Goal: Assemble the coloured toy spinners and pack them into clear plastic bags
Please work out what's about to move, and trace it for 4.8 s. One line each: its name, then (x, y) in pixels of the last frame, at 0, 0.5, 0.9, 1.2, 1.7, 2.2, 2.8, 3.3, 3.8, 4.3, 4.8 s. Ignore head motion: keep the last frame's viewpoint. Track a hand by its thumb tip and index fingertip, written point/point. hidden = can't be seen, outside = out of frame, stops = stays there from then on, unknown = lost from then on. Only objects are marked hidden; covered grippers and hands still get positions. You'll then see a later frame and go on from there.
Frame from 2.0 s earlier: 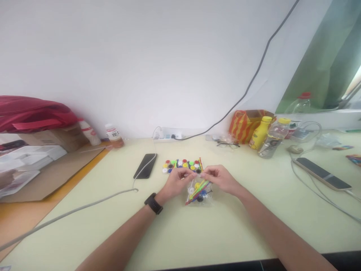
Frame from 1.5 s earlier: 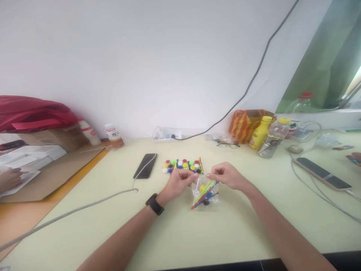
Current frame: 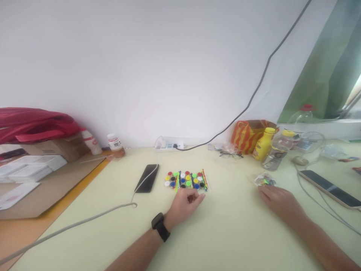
pile of coloured caps and sticks: (186, 180) (186, 180) (190, 178) (191, 180) (191, 179) (198, 181) (202, 178) (207, 177) (209, 175) (211, 176) (212, 174)
red spinner cap: hidden hidden hidden hidden hidden hidden hidden (185, 177) (184, 178) (183, 180) (193, 191)
left hand: (204, 196)/(196, 207) (202, 195)/(194, 206) (189, 184)/(190, 180) (183, 180)/(178, 171) (185, 183)/(180, 173) (192, 179)/(188, 169) (186, 182)/(190, 172) (188, 182)/(191, 178) (193, 187)/(189, 176) (186, 181)/(185, 182) (199, 192)/(199, 194)
right hand: (264, 191)/(263, 195) (265, 187)/(263, 179) (234, 193)/(231, 188) (210, 185)/(209, 171) (198, 188)/(197, 171) (205, 182)/(203, 170) (205, 187)/(198, 180) (204, 188)/(197, 183) (203, 190)/(198, 183) (203, 191)/(198, 179) (203, 189)/(198, 176)

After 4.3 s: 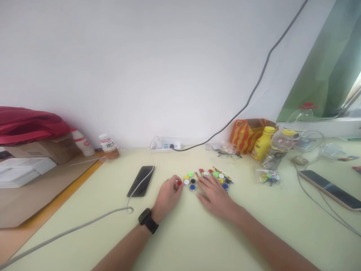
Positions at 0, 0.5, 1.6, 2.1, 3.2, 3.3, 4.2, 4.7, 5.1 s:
red spinner cap: (179, 183) (189, 195) (187, 190) (187, 188) (191, 190) stops
red spinner stick: hidden (198, 178) (198, 178) (196, 175) (195, 188) (194, 188) (190, 191) stops
left hand: (182, 184)/(181, 185) (195, 196)/(195, 198) (190, 194)/(192, 191) (192, 192)/(192, 187) (195, 193)/(199, 190) (193, 191)/(197, 190) (195, 194)/(193, 192) (195, 194)/(193, 194) (192, 189)/(192, 190)
right hand: (199, 194)/(194, 181) (200, 192)/(195, 178) (199, 195)/(195, 184) (199, 186)/(196, 178) (198, 190)/(191, 187) (198, 190)/(191, 188) (195, 192)/(195, 196) (195, 191)/(196, 193) (198, 185)/(196, 183)

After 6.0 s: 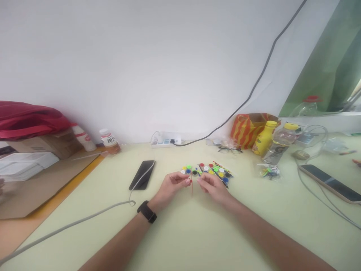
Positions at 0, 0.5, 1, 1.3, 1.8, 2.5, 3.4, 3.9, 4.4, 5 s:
red spinner cap: (190, 181) (173, 165) (172, 165) (172, 166) (172, 165) (174, 166) stops
red spinner stick: (191, 184) (173, 165) (172, 165) (172, 165) (172, 164) (174, 165) stops
left hand: (190, 181)/(190, 179) (172, 164)/(174, 165) (170, 165)/(172, 165) (170, 165)/(172, 165) (170, 165)/(173, 165) stops
right hand: (197, 178)/(205, 187) (204, 179)/(202, 181) (203, 183)/(200, 180) (202, 184)/(202, 183) (202, 182)/(199, 177) (203, 184)/(202, 181) (201, 185)/(203, 186) (201, 186)/(201, 184) (201, 186)/(200, 180) (200, 187)/(201, 189)

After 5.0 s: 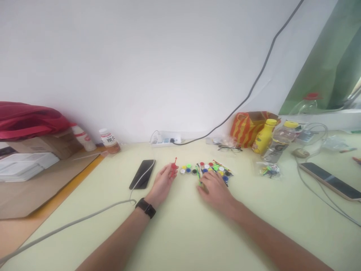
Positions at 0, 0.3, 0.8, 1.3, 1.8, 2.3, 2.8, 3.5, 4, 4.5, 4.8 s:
red spinner cap: (174, 166) (170, 167) (169, 173) stops
red spinner stick: (174, 166) (170, 168) (169, 172) stops
blue spinner cap: (188, 170) (188, 170) (188, 170) (188, 170) (188, 170) (188, 170) (188, 170) (190, 182) (194, 189) (184, 175) (186, 178)
blue spinner stick: hidden hidden hidden hidden (203, 186) (200, 189) (198, 187) (193, 185) (196, 174) (192, 178) (194, 179)
left hand: (172, 163)/(175, 165) (169, 162)/(174, 163) (175, 175)/(172, 162) (187, 184)/(193, 174) (197, 198)/(205, 191) (198, 197)/(204, 185) (192, 186)/(199, 177) (189, 185)/(195, 183) (199, 193)/(196, 191) (188, 177)/(188, 174) (191, 182)/(190, 180)
right hand: (200, 185)/(201, 188) (200, 186)/(199, 185) (198, 189)/(195, 185) (198, 187)/(194, 175) (205, 182)/(195, 176) (204, 180)/(195, 177) (202, 182)/(201, 187) (200, 183)/(199, 187) (203, 179)/(203, 180) (201, 180)/(197, 180) (200, 182)/(196, 181)

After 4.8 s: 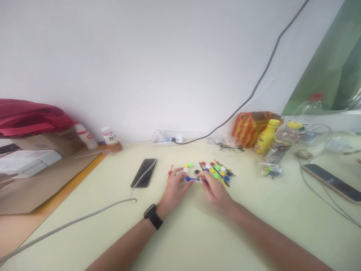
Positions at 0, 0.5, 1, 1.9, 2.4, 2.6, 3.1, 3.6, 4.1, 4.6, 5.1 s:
blue spinner cap: (188, 178) (189, 178) (193, 180) (193, 181) (192, 181) (194, 182) (194, 179) stops
blue spinner stick: (195, 179) (195, 178) (190, 182) (190, 183) (189, 183) (194, 182) (194, 182) (194, 181) (196, 184) (194, 180) (193, 179)
left hand: (193, 182)/(191, 180) (195, 182)/(193, 176) (197, 185)/(199, 178) (198, 185)/(196, 183) (197, 184)/(194, 182) (194, 181)/(194, 182) (193, 180)/(194, 177) (193, 179)/(193, 176) (194, 181)/(195, 178) (194, 182)/(193, 178) (193, 179)/(194, 175)
right hand: (202, 182)/(197, 181) (202, 179)/(197, 178) (199, 181)/(196, 178) (199, 184)/(201, 186) (199, 183)/(199, 186) (199, 180)/(198, 183) (205, 174)/(205, 159) (198, 179)/(204, 183) (199, 177)/(199, 169) (208, 169)/(203, 171) (201, 177)/(203, 160)

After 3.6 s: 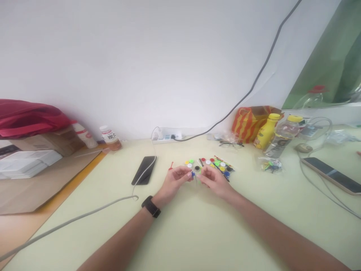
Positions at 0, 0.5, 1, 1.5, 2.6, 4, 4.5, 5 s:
blue spinner cap: (193, 175) (195, 175) (194, 175) (193, 174) (195, 177) (194, 178) (183, 165) (178, 159)
blue spinner stick: (194, 177) (196, 179) (194, 175) (193, 175) (196, 180) (194, 178) (183, 165) (177, 158)
left hand: (192, 175)/(193, 172) (194, 177)/(195, 174) (194, 177)/(193, 174) (193, 174)/(194, 171) (194, 176)/(195, 174) (194, 177)/(194, 175) (181, 163)/(182, 163) (165, 156)/(176, 158)
right hand: (198, 175)/(204, 179) (199, 172)/(199, 165) (208, 165)/(203, 167) (201, 172)/(203, 156) (202, 175)/(200, 161) (201, 176)/(212, 183) (208, 171)/(208, 173) (210, 171)/(208, 176)

